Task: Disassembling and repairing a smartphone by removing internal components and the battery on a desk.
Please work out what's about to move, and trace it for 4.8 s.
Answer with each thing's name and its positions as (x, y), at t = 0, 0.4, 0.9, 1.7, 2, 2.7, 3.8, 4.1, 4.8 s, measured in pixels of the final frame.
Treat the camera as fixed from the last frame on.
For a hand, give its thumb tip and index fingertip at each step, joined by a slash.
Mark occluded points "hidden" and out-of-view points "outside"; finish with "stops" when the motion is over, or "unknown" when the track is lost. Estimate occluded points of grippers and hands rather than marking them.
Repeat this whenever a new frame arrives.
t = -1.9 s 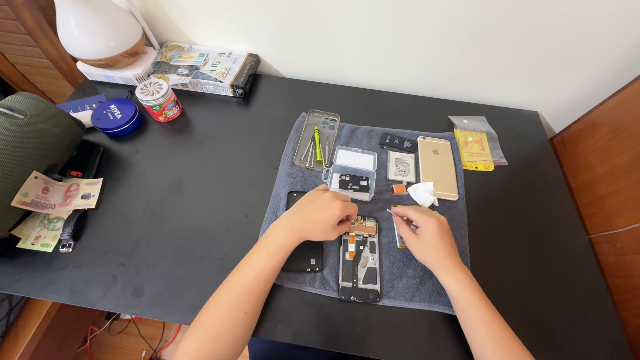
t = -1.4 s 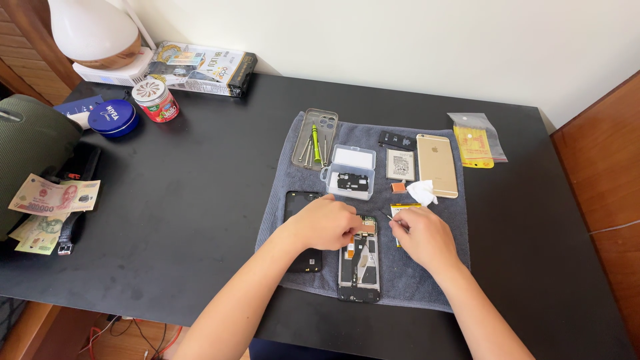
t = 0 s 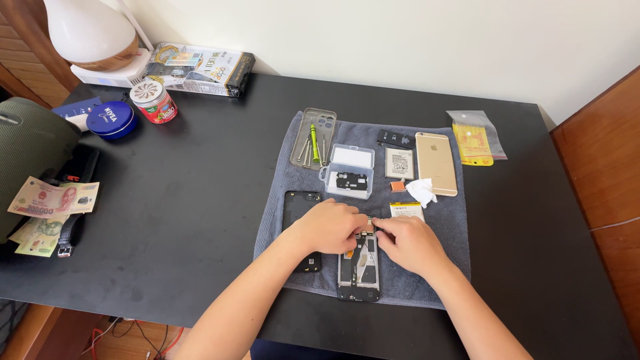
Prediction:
left hand: (350, 236)/(348, 234) (347, 237)/(348, 236) (344, 234)/(350, 236) (346, 236)/(347, 237) (346, 238)/(349, 236) (349, 244)/(363, 237) (359, 240)/(374, 228) (359, 241)/(375, 226) (360, 239)/(369, 233)
right hand: (381, 232)/(372, 223) (380, 233)/(370, 223) (381, 233)/(371, 223) (381, 232)/(373, 223) (380, 232)/(372, 226) (379, 233)/(379, 237) (380, 234)/(385, 244) stops

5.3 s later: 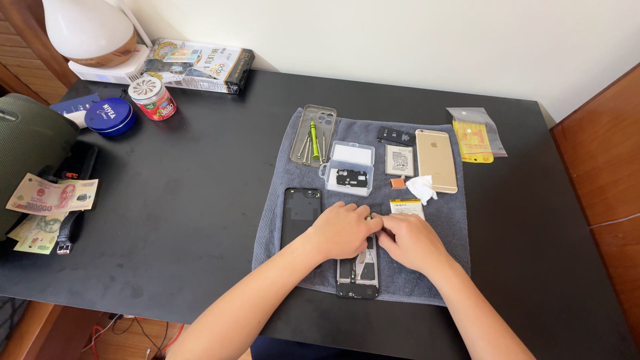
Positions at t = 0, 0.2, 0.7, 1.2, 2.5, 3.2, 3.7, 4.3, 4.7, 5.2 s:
left hand: (363, 238)/(375, 220) (361, 239)/(370, 223) (352, 231)/(355, 236) (337, 210)/(342, 210) (342, 218)/(339, 221) (345, 216)/(342, 217) (347, 217)/(344, 217) (348, 220)/(344, 216) (346, 219)/(343, 218) (349, 224)/(343, 219)
right hand: (381, 232)/(386, 239) (380, 231)/(387, 240) (381, 232)/(376, 226) (382, 233)/(373, 219) stops

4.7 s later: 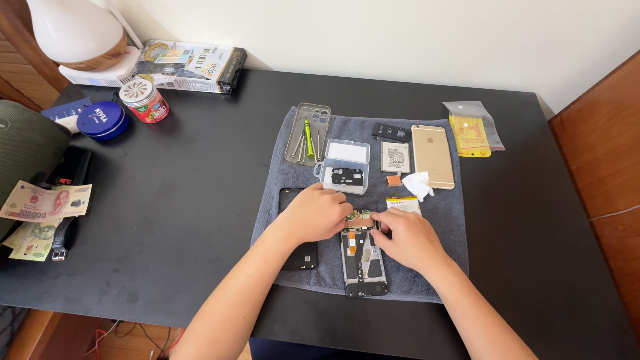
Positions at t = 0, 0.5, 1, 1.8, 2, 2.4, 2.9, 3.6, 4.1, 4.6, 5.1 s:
left hand: (342, 218)/(338, 217) (345, 223)/(339, 218) (344, 220)/(339, 218) (322, 193)/(321, 195) (327, 200)/(326, 200) (325, 205)/(321, 199) (327, 208)/(326, 202) (351, 212)/(348, 218) (351, 209)/(345, 218) (355, 208)/(346, 216) (359, 210)/(345, 219)

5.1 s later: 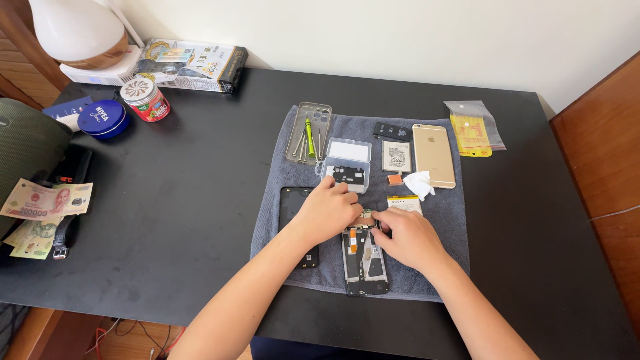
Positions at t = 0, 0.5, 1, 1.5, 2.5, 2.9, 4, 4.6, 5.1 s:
left hand: (360, 208)/(347, 217) (361, 210)/(349, 215) (357, 213)/(348, 216) (356, 213)/(348, 214) (359, 209)/(350, 212) (336, 194)/(328, 198) (333, 212)/(331, 208) (334, 204)/(333, 203) (327, 207)/(326, 198)

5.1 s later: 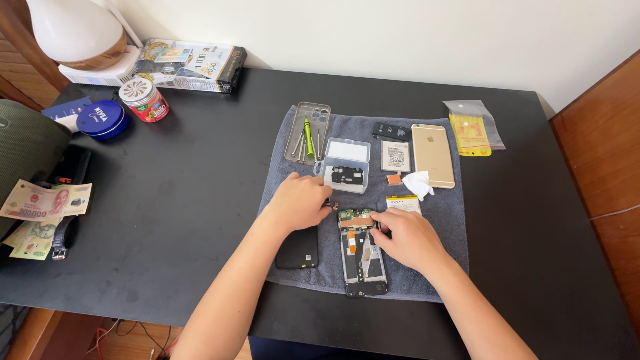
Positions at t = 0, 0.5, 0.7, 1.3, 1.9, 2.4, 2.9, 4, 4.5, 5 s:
left hand: (325, 208)/(325, 198) (327, 210)/(329, 200) (331, 209)/(335, 205) (335, 202)/(336, 201) (331, 209)/(337, 208) (331, 210)/(330, 206) (345, 226)/(345, 211) stops

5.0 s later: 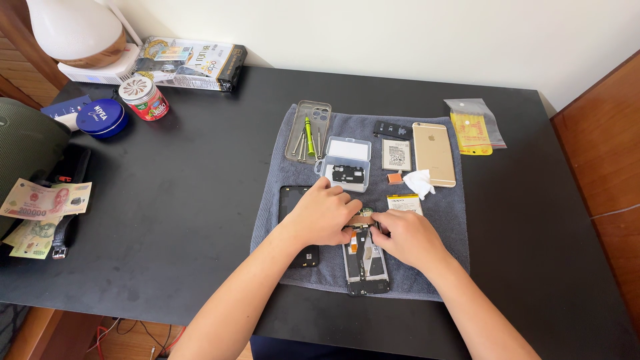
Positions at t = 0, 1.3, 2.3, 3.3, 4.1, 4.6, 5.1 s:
right hand: (373, 228)/(372, 220) (375, 229)/(375, 211) (384, 222)/(378, 213) (388, 231)/(380, 220) (382, 225)/(378, 219) (385, 223)/(384, 219) (389, 225)/(390, 219)

